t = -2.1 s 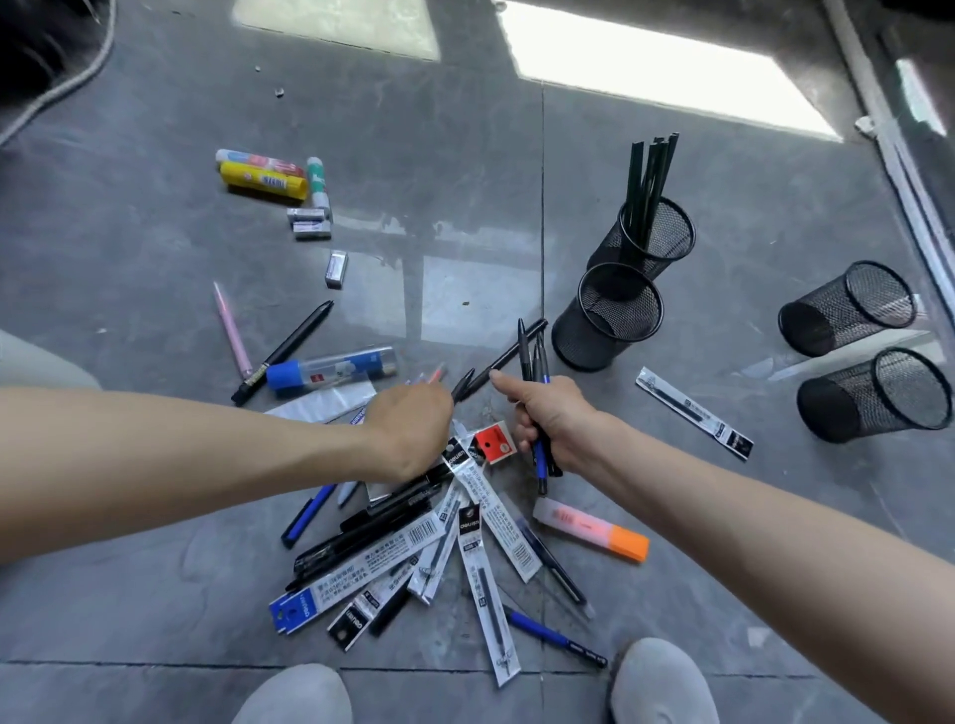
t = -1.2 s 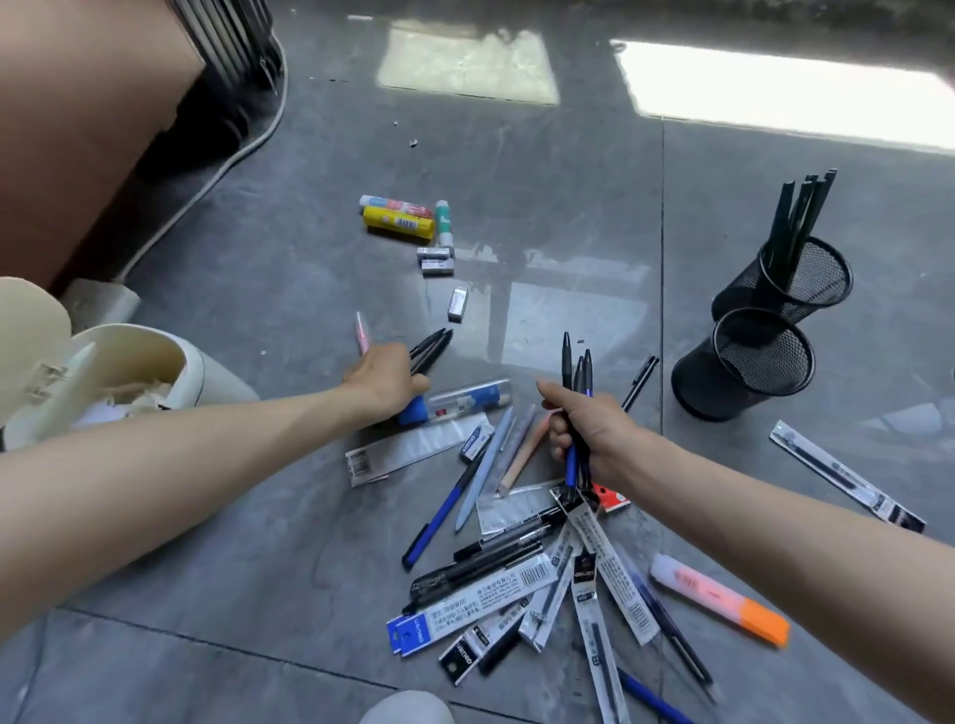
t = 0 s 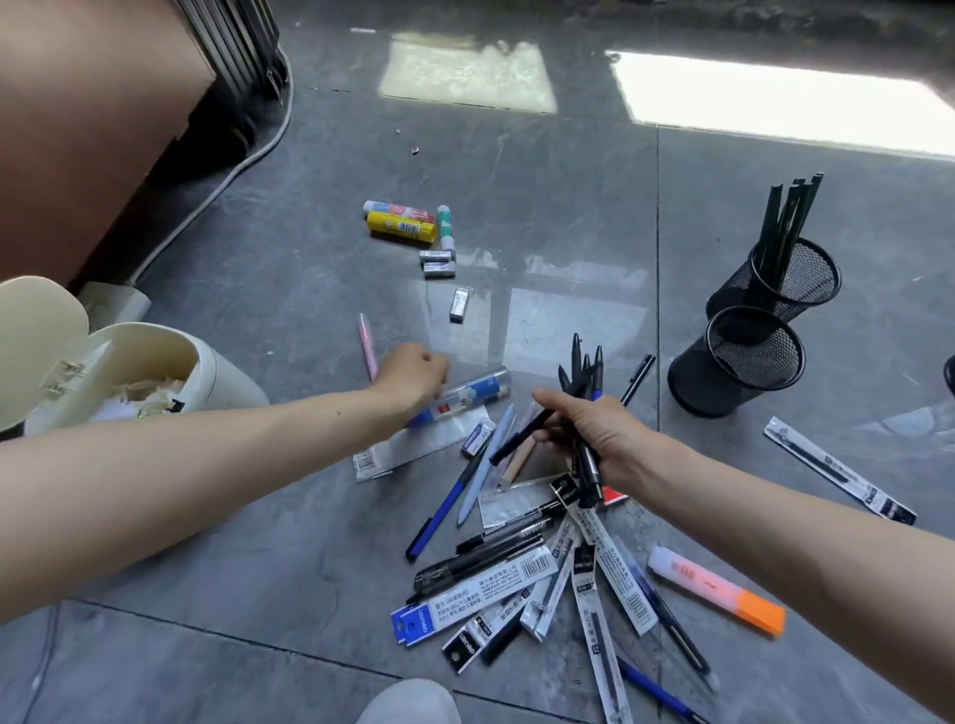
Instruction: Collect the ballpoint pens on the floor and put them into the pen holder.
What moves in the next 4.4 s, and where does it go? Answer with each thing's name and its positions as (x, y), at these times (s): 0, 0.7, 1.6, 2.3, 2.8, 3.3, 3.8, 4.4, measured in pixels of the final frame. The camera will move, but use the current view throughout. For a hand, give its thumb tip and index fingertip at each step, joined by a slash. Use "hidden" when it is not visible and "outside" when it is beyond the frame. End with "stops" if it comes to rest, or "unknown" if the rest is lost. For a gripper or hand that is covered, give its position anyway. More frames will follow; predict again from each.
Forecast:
bunch of black and blue pens: (585, 421) (609, 426) (639, 445) (624, 445) (662, 465) (712, 494) (681, 451) (792, 304)
pink pen: (367, 349) (373, 353) (541, 388) (585, 404) (637, 442) (690, 468) (659, 435) hidden
peach pen: (518, 461) (518, 461) hidden (605, 436) (659, 457) (721, 480) (689, 440) hidden
slim black pen: (636, 382) (636, 382) (636, 382) (636, 382) (636, 382) (620, 401) (654, 396) (782, 291)
left hand: (438, 364)/(446, 383) (382, 345)/(368, 349) (549, 411)/(535, 390) (595, 399)/(594, 417) (638, 451)/(612, 425) (615, 408)/(611, 409) (654, 377)/(648, 381) (763, 288)/(745, 300)
right hand: (527, 397)/(537, 414) (559, 405)/(579, 419) (602, 409)/(609, 429) (597, 383)/(568, 424) (602, 447)/(606, 452) (660, 477)/(669, 478) (655, 388)/(638, 423) (732, 308)/(744, 304)

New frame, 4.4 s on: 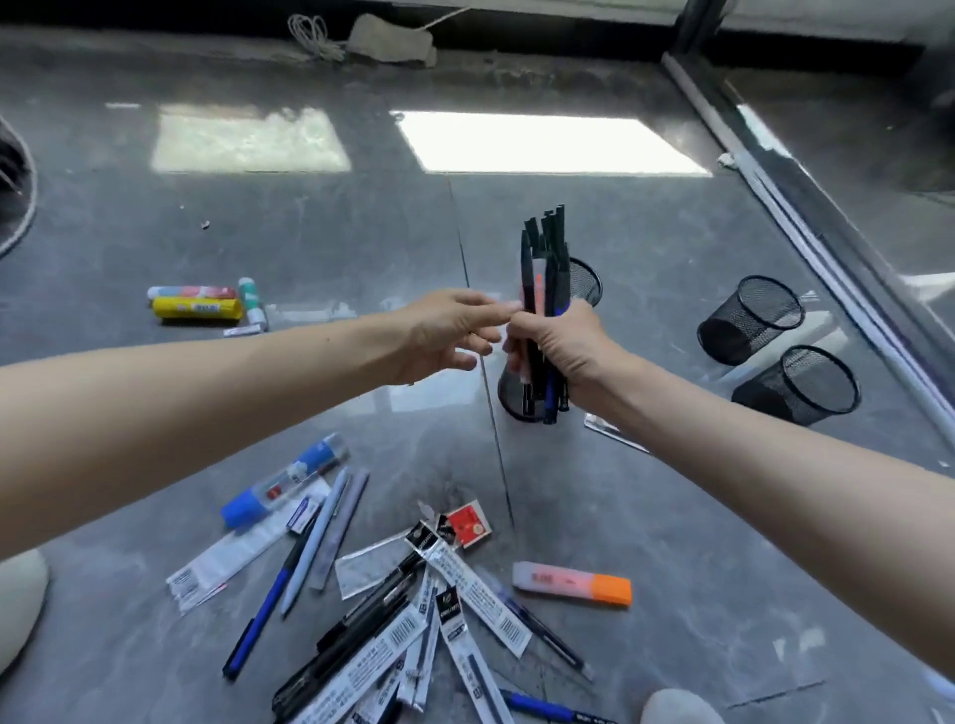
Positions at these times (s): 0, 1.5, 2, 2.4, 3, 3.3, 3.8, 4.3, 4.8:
bunch of black and blue pens: (543, 321) (548, 344) (545, 351) stops
light blue pen: (313, 540) (313, 540) (313, 540) (313, 540) (300, 535) (352, 539) (327, 492) (378, 533) hidden
translucent grey pen: (339, 528) (339, 528) (339, 528) (339, 528) (394, 476) (420, 452) (382, 492) (399, 523) hidden
blue pen with black ends: (266, 605) (266, 605) (266, 605) (266, 605) (230, 640) (242, 609) (240, 520) (251, 566) (383, 531)
left hand: (523, 311)/(515, 323) (532, 341)/(536, 336) (470, 333)/(477, 318) (340, 473)/(338, 470) (310, 537)/(304, 534) (334, 535)/(328, 529) (307, 495)/(305, 474) (272, 569)/(256, 572) (364, 552)/(338, 558)
right hand: (507, 332)/(512, 327) (519, 322)/(557, 290) (558, 347)/(559, 287) (419, 471)/(398, 459) (380, 502)/(372, 505) (409, 461)/(410, 473) (332, 482)/(359, 508) (343, 484)/(359, 517) (365, 474)/(379, 501)

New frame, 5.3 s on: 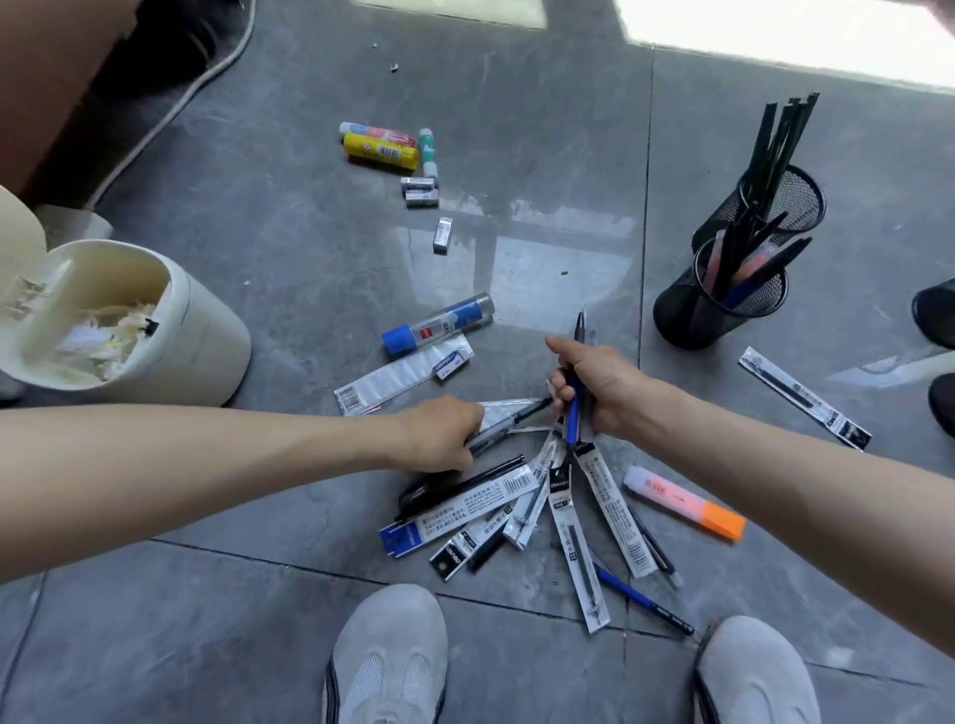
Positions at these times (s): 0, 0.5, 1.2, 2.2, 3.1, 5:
blue pen with black ends: (575, 391) (575, 395) (575, 429) (562, 392) (599, 405) (707, 495)
black gel pen: (507, 425) (462, 436) (549, 405) (533, 348) hidden hidden
clear-barrel black pen: (440, 481) (477, 452) (555, 432) (547, 376) hidden hidden
long black pen: (460, 487) (460, 487) (460, 487) (460, 487) (508, 453) hidden
blue pen with black tip: (642, 599) (642, 599) (642, 599) (642, 599) (642, 599) (653, 506)
bunch of black, grey and blue pens: hidden hidden hidden hidden (584, 378) (687, 461)
left hand: (465, 452)/(463, 437) (448, 491)/(428, 460) (465, 380)/(484, 386) (553, 388)/(529, 400) (501, 464)/(508, 454) (671, 448)/(765, 442)
right hand: (542, 340)/(558, 362) (538, 351)/(557, 369) (515, 372)/(521, 404) (509, 346)/(506, 367) (541, 357)/(560, 367) (663, 422)/(649, 425)

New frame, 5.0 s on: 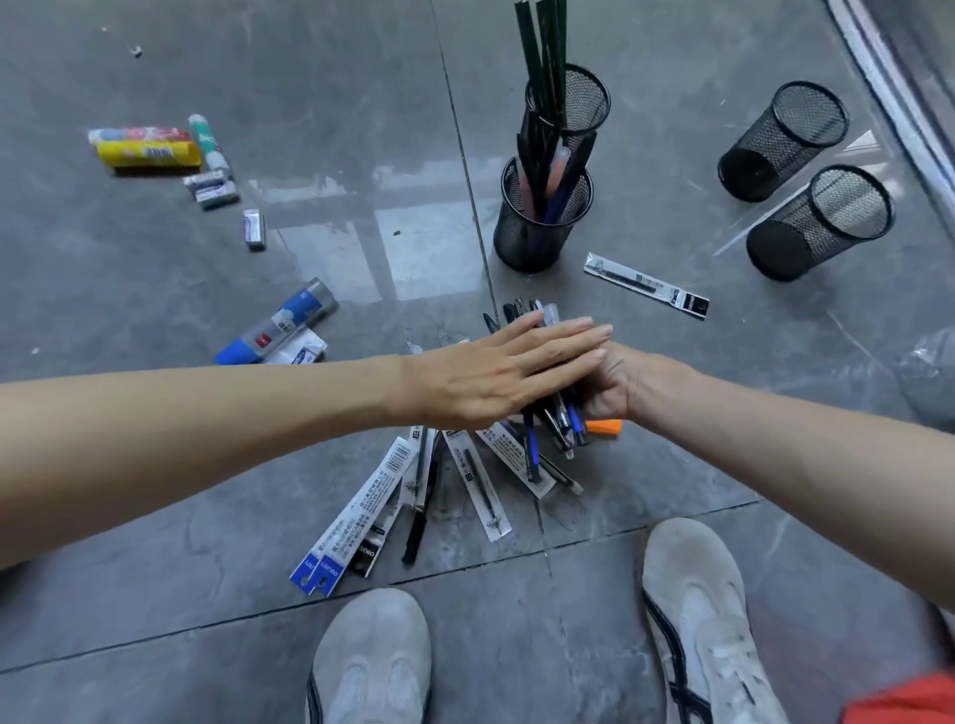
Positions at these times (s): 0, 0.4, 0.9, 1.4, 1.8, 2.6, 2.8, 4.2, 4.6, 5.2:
blue pen with black ends: (570, 406) (595, 375) (614, 373) (551, 378) (530, 357) (526, 366) (523, 370) (528, 374) (512, 373) (488, 355)
dark pen with clear cap: (549, 466) (549, 466) (569, 456) (530, 374) hidden hidden hidden hidden hidden hidden
black pen: (421, 515) (421, 515) (421, 515) (421, 515) (421, 515) (421, 515) (433, 515) (431, 492) (451, 373) (454, 329)
bunch of black, grey and blue pens: (545, 381) (580, 363) (600, 366) (534, 367) (507, 343) (505, 355) (500, 356) (507, 363) (495, 352) (471, 344)
left hand: (525, 375)/(595, 341) (543, 401)/(560, 409) (542, 410)/(552, 420) (512, 351)/(520, 354) (445, 380)/(468, 380) (397, 463)/(433, 463) (425, 483)/(436, 487) (430, 483)/(430, 488) (440, 383)/(451, 378) (436, 333)/(460, 316)
right hand: (521, 352)/(507, 359) (525, 350)/(543, 347) (549, 349)/(565, 354) (489, 307)/(479, 351) (459, 341)/(460, 331) (455, 356)/(457, 346) (450, 357)/(453, 349) (456, 364)/(462, 361) (448, 352)/(454, 346) (424, 291)/(426, 330)

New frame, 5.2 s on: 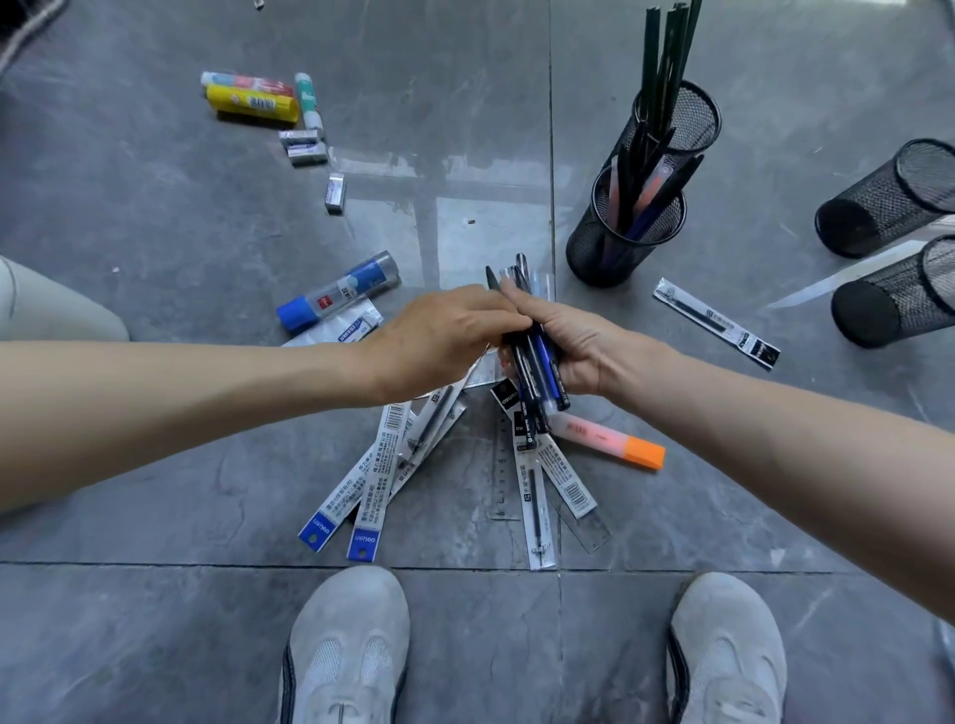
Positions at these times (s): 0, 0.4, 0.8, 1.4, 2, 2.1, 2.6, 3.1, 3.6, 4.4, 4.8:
blue pen with black ends: (545, 361) (535, 348) (525, 335) (511, 315) (514, 321) (505, 321) (490, 284) (502, 242) (588, 151) hidden hidden
bunch of black, grey and blue pens: (530, 346) (516, 275) (516, 249) (515, 248) (548, 239) (548, 240) (537, 269) (531, 261) (617, 176) (667, 139) (647, 179)
left hand: (499, 328)/(525, 316) (466, 264)/(477, 248) (502, 282)/(510, 263) (479, 260)/(493, 253) (527, 293)/(504, 262) (536, 335)/(507, 307) (511, 282)/(510, 268) (513, 252)/(494, 239) (594, 183)/(576, 146) (628, 159)/(649, 136) (621, 159)/(633, 136)
right hand: (493, 284)/(487, 323) (482, 273)/(486, 272) (479, 232)/(489, 233) (471, 228)/(499, 234) (519, 221)/(538, 217) (519, 223)/(538, 218) (500, 265)/(508, 263) (501, 218)/(499, 233) (570, 146)/(576, 145) (618, 105)/(652, 107) (628, 142)/(676, 116)

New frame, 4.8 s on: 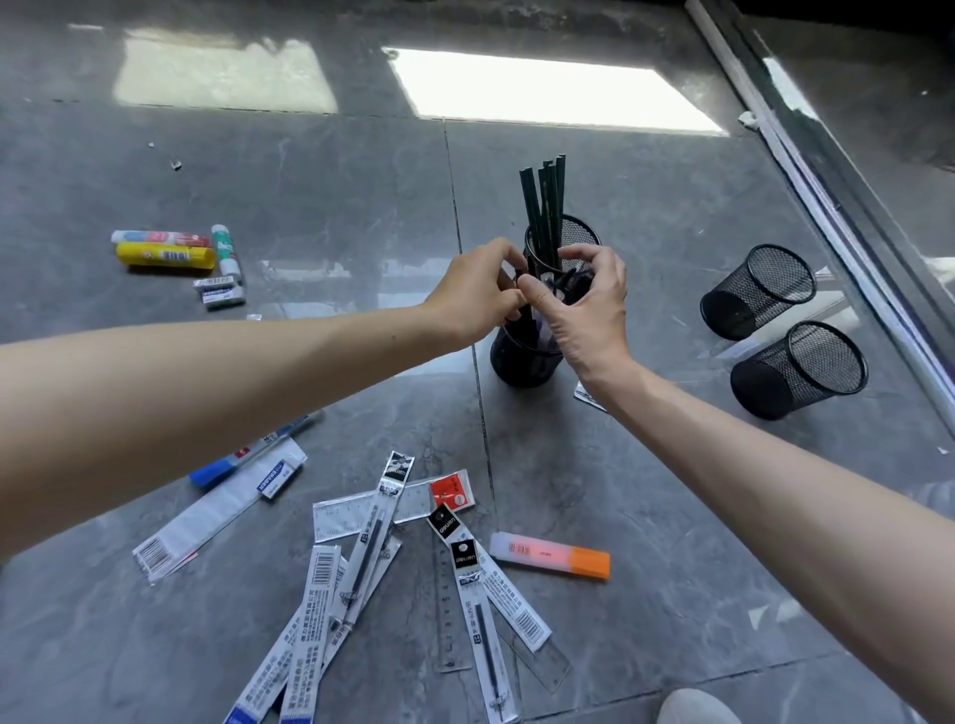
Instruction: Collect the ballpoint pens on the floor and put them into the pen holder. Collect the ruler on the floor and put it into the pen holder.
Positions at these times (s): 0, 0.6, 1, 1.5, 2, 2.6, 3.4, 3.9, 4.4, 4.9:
bunch of black, grey and blue pens: (545, 303) (526, 302) (495, 261) stops
black mesh pen holder: (527, 346) (524, 343) (498, 298) stops
black mesh pen holder: (797, 370) (797, 370) (797, 370) (797, 370) (779, 377) (608, 357) (504, 370) stops
black-topped refill packet: (589, 396) (589, 396) (589, 396) (589, 396) (696, 409) (569, 454) (359, 443) (445, 561) (395, 552) (436, 547)
black-topped refill packet: (483, 631) (483, 631) (483, 631) (483, 631) (483, 631) (483, 631) (483, 631) (478, 629) (452, 547) (480, 504)
left hand: (518, 291)/(524, 271) (516, 314)/(511, 327) (466, 293)/(468, 279) (567, 368)/(587, 369) (579, 407)/(586, 405) (480, 414)/(489, 411) (371, 501)/(377, 495) (397, 528)/(382, 507) (435, 523)/(437, 539) (401, 541)/(364, 525)
right hand: (520, 279)/(557, 254) (554, 296)/(538, 303) (534, 304)/(514, 297) (668, 340)/(661, 330) (762, 393)/(742, 379) (578, 384)/(561, 372) (371, 416)/(349, 421) (447, 572)/(486, 547) (411, 508)/(423, 498) (454, 537)/(478, 543)

